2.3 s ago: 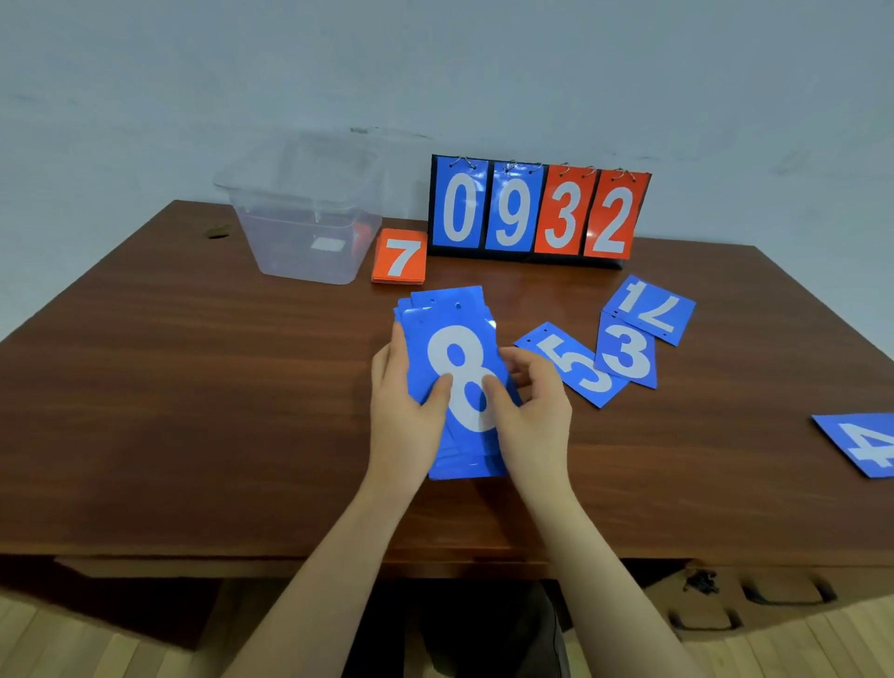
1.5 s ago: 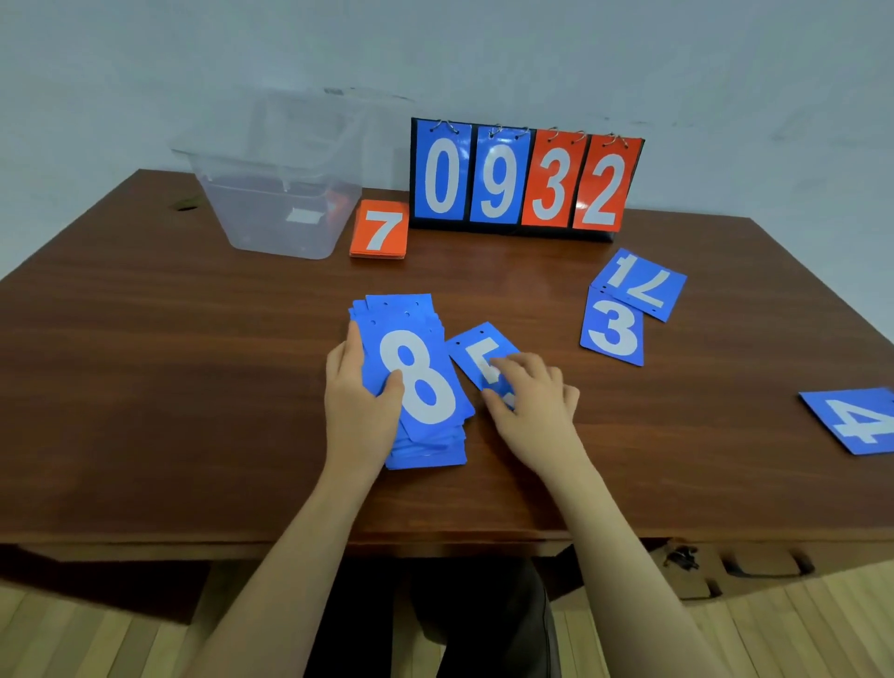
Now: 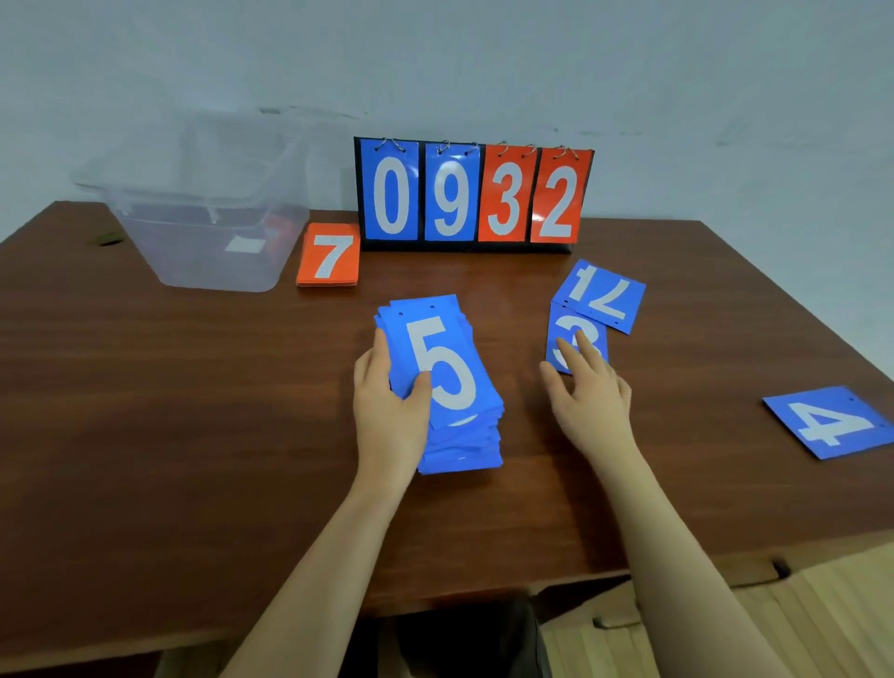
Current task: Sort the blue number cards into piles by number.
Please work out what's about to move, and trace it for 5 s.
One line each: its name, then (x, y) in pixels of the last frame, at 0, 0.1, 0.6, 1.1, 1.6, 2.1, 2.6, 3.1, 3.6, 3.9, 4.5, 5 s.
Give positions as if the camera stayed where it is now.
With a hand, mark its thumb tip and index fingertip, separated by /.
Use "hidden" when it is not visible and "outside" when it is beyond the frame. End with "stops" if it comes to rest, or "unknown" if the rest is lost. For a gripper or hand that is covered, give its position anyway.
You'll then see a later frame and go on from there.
stack of blue number cards: (444, 384) (443, 385) (421, 407) (413, 412) (485, 379) (484, 341) (436, 398) (422, 402) (402, 422) (393, 424) (433, 412) (419, 401)
blue number 5 card: (440, 363) (439, 365) (417, 389) (407, 392) hidden hidden hidden hidden hidden hidden hidden hidden
blue number 3 card: (577, 340) (578, 340) (507, 393) (511, 386) (495, 372) (494, 337) (444, 396) (431, 398) (410, 418) (402, 424) hidden hidden
blue number 7 card: (609, 299) (609, 299) (609, 299) (609, 299) (609, 299) (609, 299) (546, 378) (534, 394) (531, 428) (525, 404) (444, 410) (431, 398)
blue number 4 card: (580, 282) (580, 282) (580, 282) (580, 282) (580, 282) (580, 282) (532, 351) (529, 362) (577, 394) (577, 394) (577, 394) (540, 393)
left hand: (419, 366)/(387, 316) (417, 367)/(384, 319) (395, 388)/(356, 346) (387, 392)/(347, 350) (468, 357)/(423, 313) (467, 320)/(439, 278) (415, 379)/(380, 331) (401, 380)/(367, 330) (379, 399)/(340, 348) (371, 402)/(334, 351) (407, 391)/(366, 337) (393, 378)/(358, 329)
right hand: (545, 364)/(561, 338) (543, 365)/(555, 342) (511, 398)/(520, 373) (533, 394)/(547, 368) (523, 371)/(534, 346) (564, 322)/(574, 312) (505, 389)/(502, 365) (501, 398)/(513, 354) (540, 382)/(524, 365) (562, 363)/(553, 354) (486, 369)/(489, 353) (521, 396)/(538, 354)

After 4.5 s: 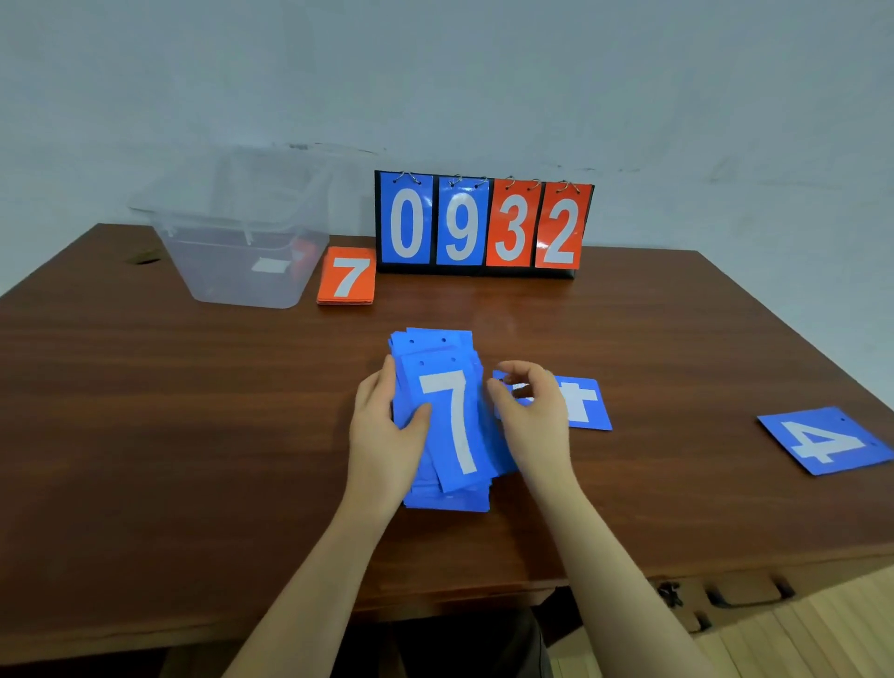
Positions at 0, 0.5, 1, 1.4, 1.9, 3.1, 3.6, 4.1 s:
stack of blue number cards: (444, 419) (431, 409) (444, 424) (473, 428) (617, 431) (492, 428) (465, 423) (453, 418)
blue number 7 card: (454, 418) (442, 406) (454, 422) (479, 426) hidden hidden hidden hidden
blue number 4 card: (566, 401) (544, 402) (563, 439) (569, 401) (655, 430) (529, 423) (487, 414) (467, 407)
blue number 4 card: (824, 440) (824, 440) (824, 440) (824, 440) (824, 440) (568, 399) (543, 394) (531, 385)
left hand: (421, 399)/(384, 349) (407, 387)/(376, 342) (419, 401)/(393, 351) (446, 405)/(419, 354) (599, 410)/(569, 355) (467, 405)/(443, 361) (436, 399)/(410, 360) (425, 394)/(401, 355)
right hand: (493, 381)/(497, 366) (525, 408)/(542, 370) (554, 422)/(559, 393) (586, 392)/(601, 362) (667, 416)/(678, 392) (572, 409)/(608, 394) (547, 418)/(566, 379) (540, 404)/(563, 374)

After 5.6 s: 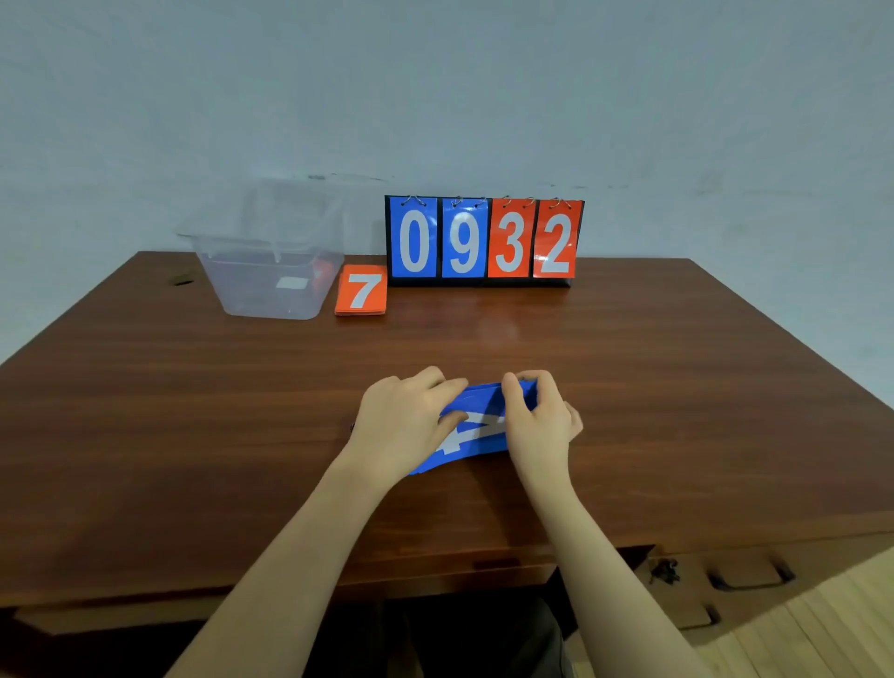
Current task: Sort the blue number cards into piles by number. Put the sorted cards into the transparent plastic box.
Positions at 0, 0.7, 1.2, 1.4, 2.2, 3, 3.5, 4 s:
stack of blue number cards: (472, 424) (448, 432) (449, 431) (451, 431) (432, 402) (343, 294) (278, 185) (285, 279)
left hand: (459, 418)/(463, 382) (401, 375)/(392, 384) (396, 372)/(394, 390) (395, 372)/(391, 392) (393, 411)/(399, 353) (291, 276)/(274, 244) (184, 166)/(178, 153) (206, 208)/(208, 194)
right hand: (508, 375)/(506, 386) (503, 387)/(498, 411) (498, 381)/(489, 390) (493, 395)/(493, 394) (438, 399)/(439, 347) (350, 283)/(351, 245) (278, 142)/(267, 107) (267, 228)/(251, 221)

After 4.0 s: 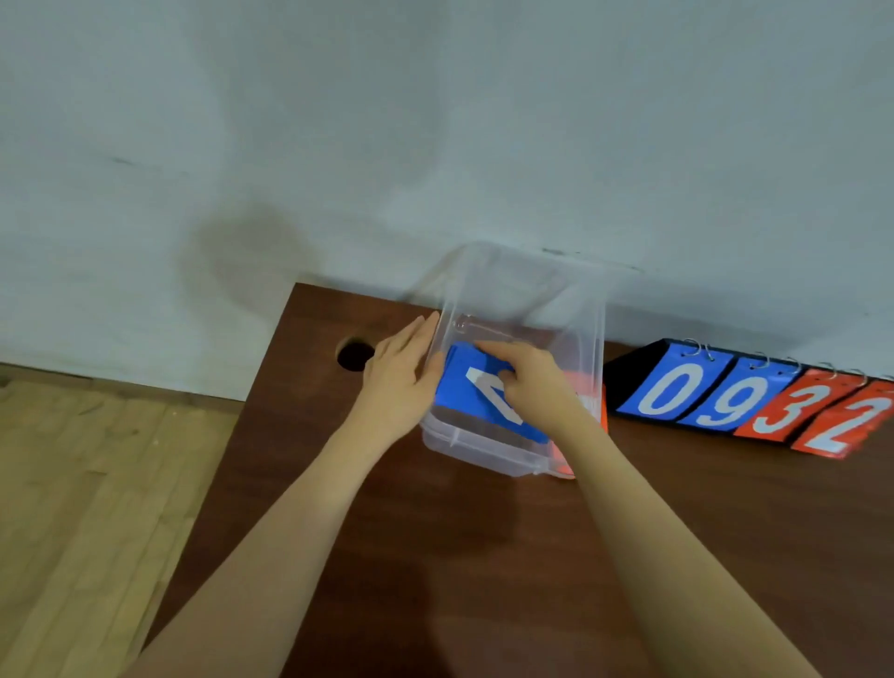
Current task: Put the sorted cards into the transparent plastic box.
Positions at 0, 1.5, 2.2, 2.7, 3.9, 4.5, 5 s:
stack of blue number cards: (486, 393) (490, 422) stops
stack of orange number cards: (584, 419) (580, 426) (556, 474) (555, 519) (682, 482) (558, 346) (522, 324)
left hand: (440, 349)/(435, 307) (610, 498)/(580, 455) (563, 530)/(549, 505) (544, 555)/(538, 497) (667, 470)/(703, 408) (549, 322)/(528, 262) (457, 306)/(451, 269)
right hand: (504, 371)/(475, 340) (593, 420)/(587, 383) (572, 442)/(570, 404) (582, 507)/(604, 462) (755, 488)/(801, 445) (596, 353)/(607, 305) (541, 313)/(533, 276)

